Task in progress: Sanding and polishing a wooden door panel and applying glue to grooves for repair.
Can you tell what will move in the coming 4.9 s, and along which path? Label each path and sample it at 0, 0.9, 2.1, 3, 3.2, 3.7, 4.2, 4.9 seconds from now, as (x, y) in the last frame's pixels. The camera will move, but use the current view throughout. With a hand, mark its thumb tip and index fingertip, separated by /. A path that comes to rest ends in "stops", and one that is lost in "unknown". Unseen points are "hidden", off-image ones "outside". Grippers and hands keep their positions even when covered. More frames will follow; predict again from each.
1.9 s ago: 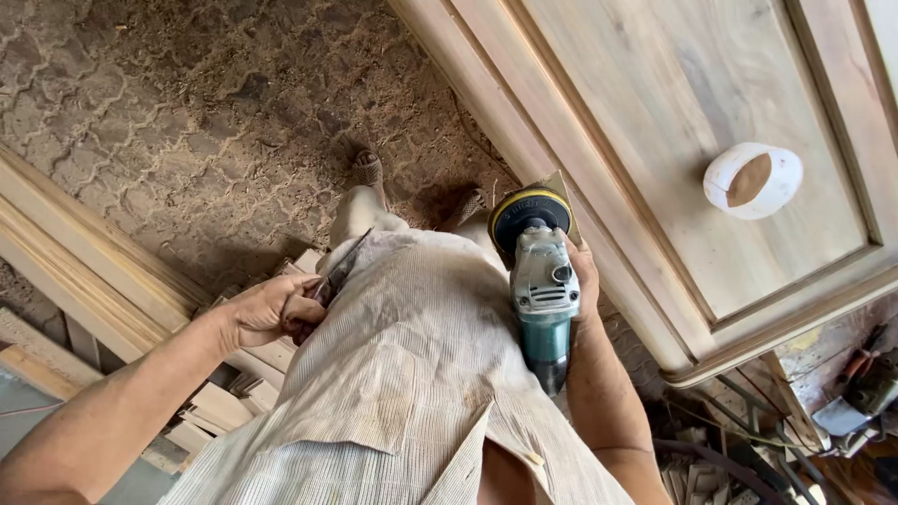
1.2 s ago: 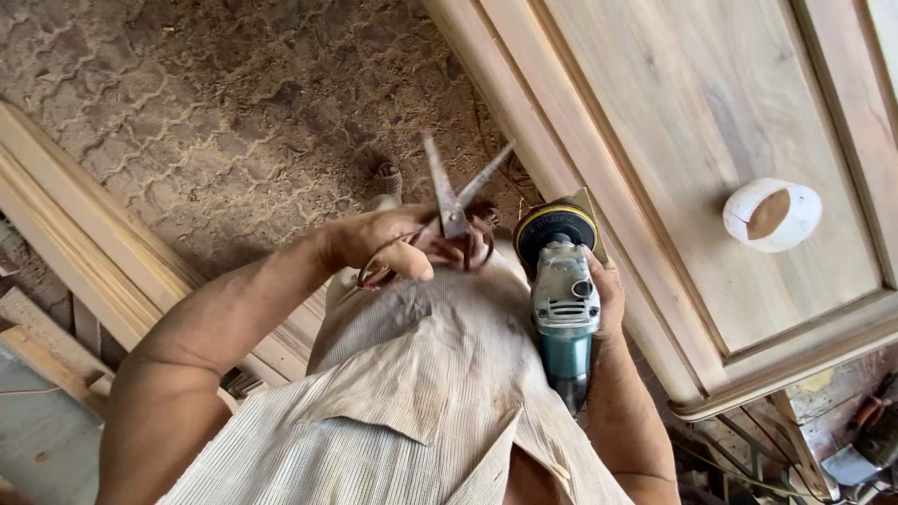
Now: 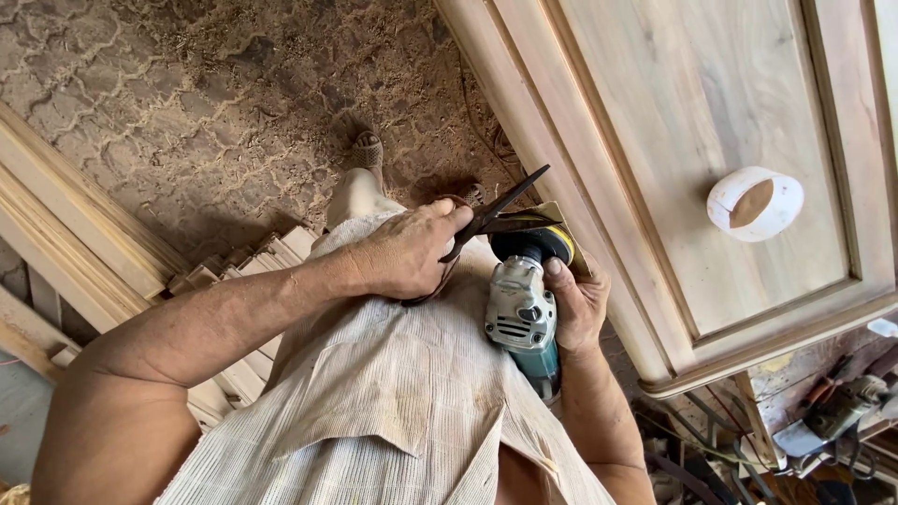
teal angle grinder with sanding pad: (523, 306) (546, 314) (553, 315) (552, 315) (551, 313) (545, 310) (546, 310) (539, 306)
large metal scissors: (480, 222) (508, 225) (514, 226) (517, 223) (513, 221) (509, 214) (498, 220) (493, 216)
left hand: (446, 265)/(464, 213) (477, 256)/(484, 235) (492, 240)/(494, 224) (485, 228)/(483, 226) (483, 226)/(474, 225) (459, 229)/(478, 220) (445, 239)/(456, 230) (464, 233)/(466, 227)
right hand: (548, 264)/(544, 261) (566, 270)/(561, 267) (567, 271)/(562, 277) (560, 268)/(553, 263) (559, 267)/(554, 268) (549, 266)/(548, 265) (555, 264)/(556, 251) (543, 260)/(550, 253)

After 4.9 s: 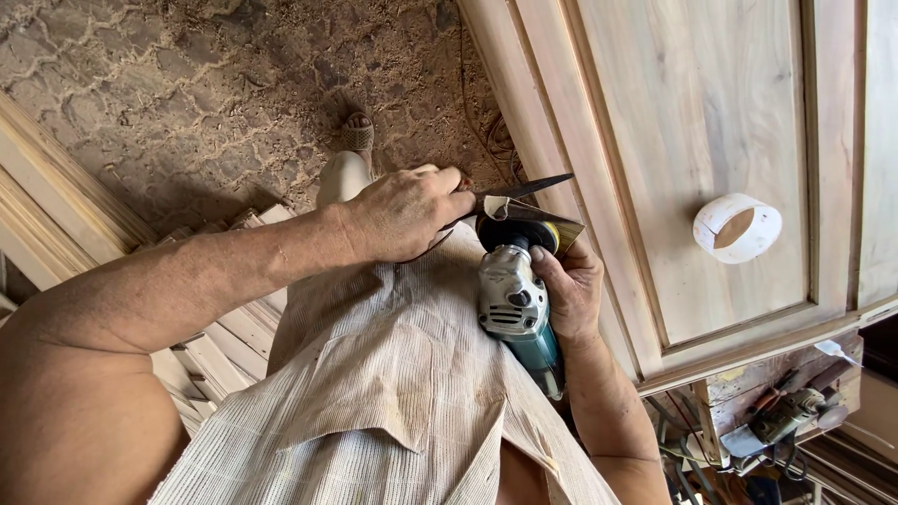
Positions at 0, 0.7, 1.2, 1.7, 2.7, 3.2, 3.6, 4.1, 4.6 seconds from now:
large metal scissors: (481, 201) (414, 171) (472, 189) (473, 187) (480, 181) (476, 179) stops
left hand: (449, 215)/(451, 209) (410, 200)/(401, 201) (466, 204)/(448, 190) (428, 206)/(438, 188) (429, 200)/(444, 185) (433, 199)/(444, 185) (433, 189)/(441, 177) (447, 206)/(441, 179) (425, 190)/(438, 178)
right hand: (526, 252)/(534, 246) (525, 241)/(535, 234) (527, 234)/(532, 231) (521, 234)/(527, 230) (521, 236)/(529, 225) (521, 232)/(529, 224) (525, 232)/(532, 224) (523, 234)/(534, 216) (521, 235)/(529, 217)

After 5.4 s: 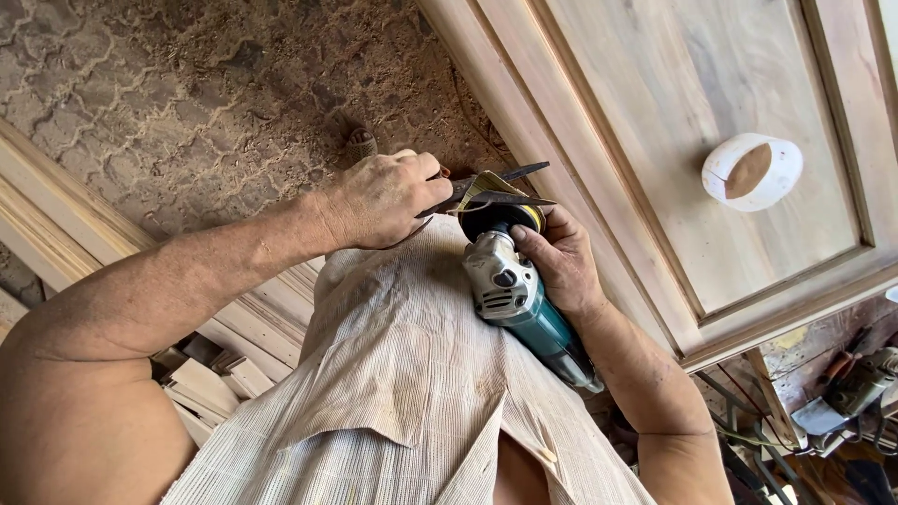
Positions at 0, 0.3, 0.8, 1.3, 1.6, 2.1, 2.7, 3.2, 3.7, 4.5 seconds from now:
teal angle grinder with sanding pad: (511, 288) (510, 291) (501, 301) (482, 322) (406, 362) (376, 475) outside outside outside outside
large metal scissors: (462, 189) (458, 192) (460, 197) (432, 194) (225, 203) (339, 284) (637, 465) outside stops
left hand: (427, 212)/(432, 194) (415, 210)/(425, 193) (411, 213)/(424, 200) (424, 201)/(403, 207) (241, 174)/(241, 224) (310, 265)/(302, 256) (586, 431)/(580, 413) (765, 435)/(746, 438) outside outside
right hand: (510, 229)/(515, 211) (508, 234)/(514, 214) (498, 242)/(505, 220) (488, 269)/(496, 242) (424, 320)/(431, 296) (408, 436)/(421, 403) outside outside outside outside

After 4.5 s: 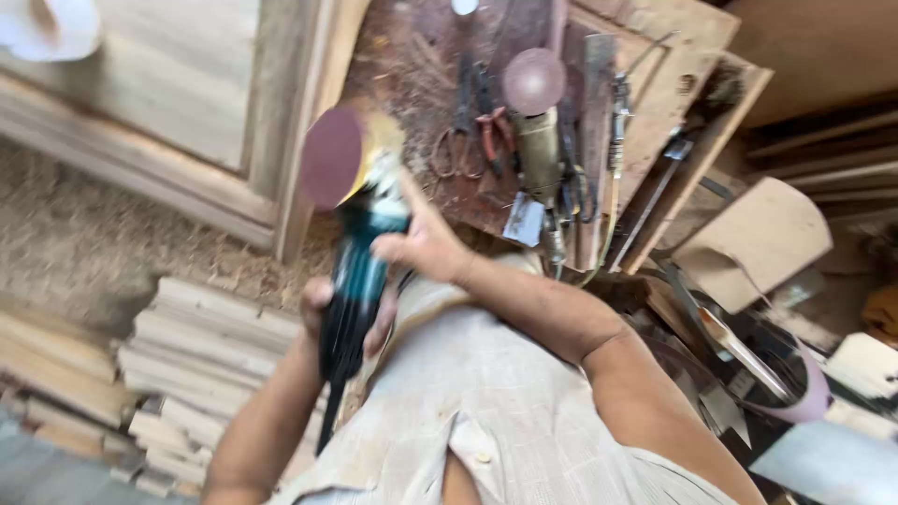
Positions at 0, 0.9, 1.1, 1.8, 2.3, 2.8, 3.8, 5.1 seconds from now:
teal angle grinder with sanding pad: (365, 245) (328, 277) (339, 280) (339, 229) (357, 185) (357, 179) (362, 187) (345, 219)
worn curled sanding disc: hidden hidden hidden (409, 161) (413, 163) (414, 158) (415, 158) (426, 184)
left hand: (314, 286)/(384, 313) (311, 323)/(355, 325) (319, 319)/(364, 325) (362, 272)/(342, 257) (358, 236)/(344, 214) (358, 227)/(348, 210) (363, 237)/(353, 220) (372, 261)/(354, 246)
right hand: (362, 253)/(380, 157) (560, 98)/(581, 93) (587, 70)/(587, 75) (424, 160)/(428, 138) (423, 163)/(433, 154) (428, 166)/(429, 161) (428, 166)/(427, 161) (446, 187)/(452, 172)

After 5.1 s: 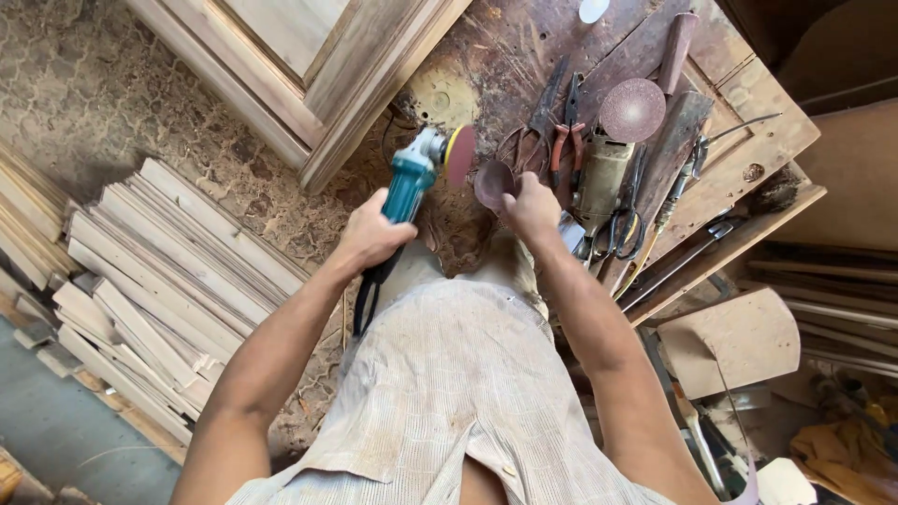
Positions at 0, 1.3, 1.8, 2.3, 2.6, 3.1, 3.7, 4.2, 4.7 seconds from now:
teal angle grinder with sanding pad: (410, 182) (204, 175) (229, 217) (217, 189) outside outside outside outside outside
small white glue bottle: (593, 8) (593, 8) (610, 19) (687, 82) stops
left hand: (418, 232)/(404, 210) (218, 237)/(215, 199) (253, 270)/(240, 240) (240, 251)/(222, 213) (149, 105)/outside outside outside outside outside
right hand: (507, 195)/(518, 184) (349, 176)/(362, 154) (603, 14)/outside (604, 36)/(663, 63) (274, 228)/(258, 202) (442, 198)/(441, 200) (499, 153)/(491, 122) (497, 155)/(487, 133) (506, 150)/(495, 127)

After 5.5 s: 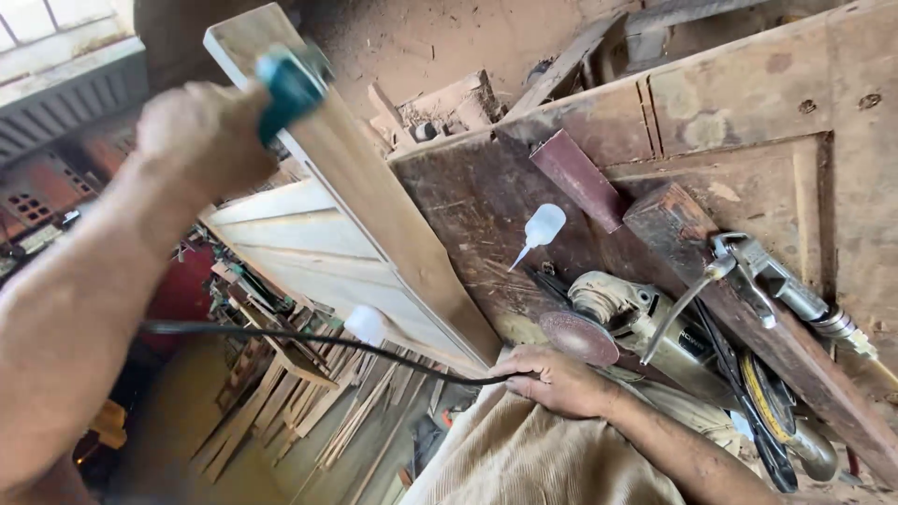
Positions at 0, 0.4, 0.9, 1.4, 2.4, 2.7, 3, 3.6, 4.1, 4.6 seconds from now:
teal angle grinder with sanding pad: (285, 90) (319, 118) (306, 107) (374, 195) (312, 92) (284, 32) (380, 148) (462, 336) (376, 84) (369, 56)
left hand: (238, 150)/(243, 131) (263, 170)/(267, 160) (274, 160)/(274, 136) (335, 209)/(334, 206) (256, 147)/(256, 115) (240, 102)/(230, 50) (328, 191)/(329, 161) (422, 360)/(428, 344) (329, 134)/(328, 87) (332, 111)/(336, 42)
right hand: (514, 386)/(491, 376) (512, 384)/(490, 375) (514, 386)/(497, 377) (522, 394)/(507, 390) (524, 401)/(503, 384) (532, 405)/(509, 382) (529, 408)/(511, 393) (571, 475)/(560, 459) (584, 452)/(577, 432) (577, 432)/(570, 413)

